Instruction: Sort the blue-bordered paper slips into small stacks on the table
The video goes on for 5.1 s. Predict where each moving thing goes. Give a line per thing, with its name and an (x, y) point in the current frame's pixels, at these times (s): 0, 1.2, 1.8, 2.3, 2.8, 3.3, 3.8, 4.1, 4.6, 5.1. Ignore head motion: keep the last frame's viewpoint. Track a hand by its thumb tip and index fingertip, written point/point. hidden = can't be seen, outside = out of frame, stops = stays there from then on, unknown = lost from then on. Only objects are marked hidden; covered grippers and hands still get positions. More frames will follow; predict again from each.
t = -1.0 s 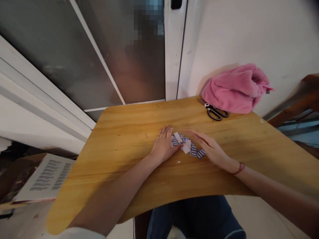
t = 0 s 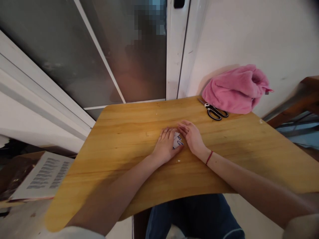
bunch of blue-bordered paper slips: (177, 140) (174, 139) (174, 141) (175, 143) (175, 144) (175, 145) (172, 139) (176, 142) (180, 140) (189, 126)
left hand: (182, 145)/(178, 131) (178, 141)/(173, 134) (178, 141)/(173, 135) (177, 141)/(173, 136) (176, 142)/(172, 139) (175, 142)/(172, 140) (174, 131)/(171, 135) (178, 133)/(175, 138) (177, 136)/(177, 135) (172, 140)/(169, 134)
right hand: (185, 124)/(183, 123) (183, 124)/(180, 125) (183, 124)/(181, 125) (183, 124)/(180, 125) (183, 124)/(180, 126) (182, 124)/(180, 126) (176, 128)/(173, 129) (172, 132)/(170, 134) (174, 132)/(170, 132) (185, 122)/(183, 118)

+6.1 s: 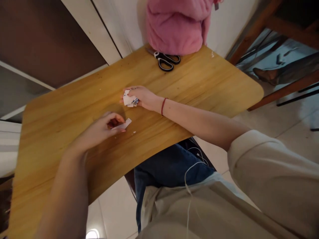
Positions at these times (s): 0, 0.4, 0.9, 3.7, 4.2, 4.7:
bunch of blue-bordered paper slips: (130, 100) (125, 102) (128, 100) (128, 111) stops
left hand: (126, 128)/(124, 124) (122, 131)/(122, 125) (122, 130)/(118, 126) (128, 113)/(124, 117) (128, 114)/(125, 115) (125, 113)/(121, 104)
right hand: (128, 95)/(123, 91) (127, 105)/(115, 97) (129, 104)/(119, 92) (193, 140)/(194, 139) unknown

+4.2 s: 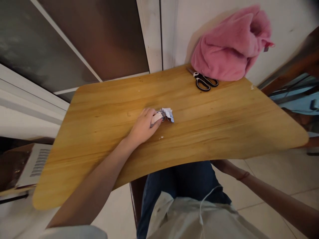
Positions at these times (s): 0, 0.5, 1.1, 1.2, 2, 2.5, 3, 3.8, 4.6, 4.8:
bunch of blue-bordered paper slips: (163, 116) (162, 116) (159, 116) (159, 116) (157, 120) (156, 122) (156, 124) (153, 126) (153, 126) (151, 117)
left hand: (161, 119)/(158, 119) (159, 117)/(158, 109) (159, 122)/(157, 106) (160, 121)/(157, 107) (159, 128)/(149, 106) (159, 120)/(152, 109) (159, 127)/(154, 117) (156, 130)/(154, 128) (153, 128)/(155, 123) (154, 118)/(153, 115)

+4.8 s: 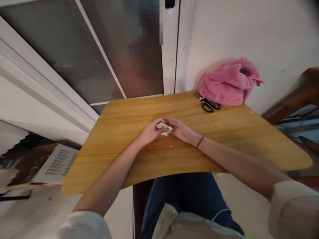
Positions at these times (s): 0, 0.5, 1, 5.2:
bunch of blue-bordered paper slips: (164, 128) (165, 124) (165, 112) (172, 118)
left hand: (166, 129)/(166, 126) (159, 115)/(163, 118) (161, 108)/(164, 111) (137, 97)/(129, 91)
right hand: (168, 122)/(164, 120) (166, 119)/(165, 126) (164, 110)/(163, 111) (197, 93)/(198, 82)

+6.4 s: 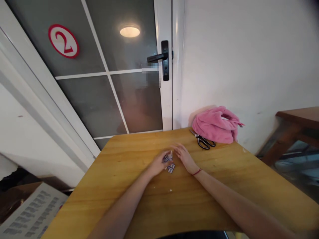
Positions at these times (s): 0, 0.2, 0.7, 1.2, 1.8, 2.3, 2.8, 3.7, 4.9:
blue-bordered paper slip: (171, 169) (171, 169) (168, 166) (167, 165) (172, 164) (173, 169) (176, 174) stops
blue-bordered paper slip: hidden hidden hidden hidden hidden hidden hidden (170, 169) (182, 173)
left hand: (173, 161)/(173, 151) (166, 170)/(165, 157) (167, 176)/(170, 168) (166, 173)/(166, 167) (161, 170)/(162, 170) (156, 163)/(156, 164) (161, 166)/(161, 162) (161, 175)/(170, 172) (162, 173)/(168, 170)
right hand: (176, 148)/(170, 144) (177, 158)/(173, 153) (172, 182)/(173, 170) (171, 180)/(173, 169) (175, 175)/(173, 171) (176, 173)/(175, 175) (174, 176)/(168, 164) (172, 167)/(170, 165) (179, 165)/(183, 170)

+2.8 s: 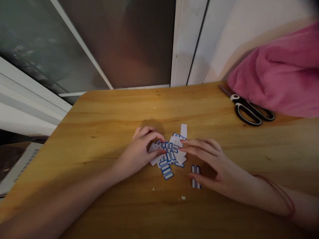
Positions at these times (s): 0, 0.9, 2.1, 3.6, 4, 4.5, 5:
blue-bordered paper slip: hidden (177, 148) (199, 160) (200, 182) stops
blue-bordered paper slip: hidden hidden hidden (187, 147) (206, 144) (206, 165) (205, 188)
left hand: (165, 149)/(164, 143) (164, 167)/(182, 162) (166, 164)/(177, 157) (174, 178)/(189, 163) (172, 175)/(186, 159) (171, 173)/(185, 159) (172, 174)/(190, 164)
right hand: (189, 172)/(179, 150) (185, 155)/(180, 148) (205, 159)/(208, 165) (189, 147)/(191, 147) (213, 143)/(217, 144) (206, 195)/(207, 201) (201, 138)/(196, 129)

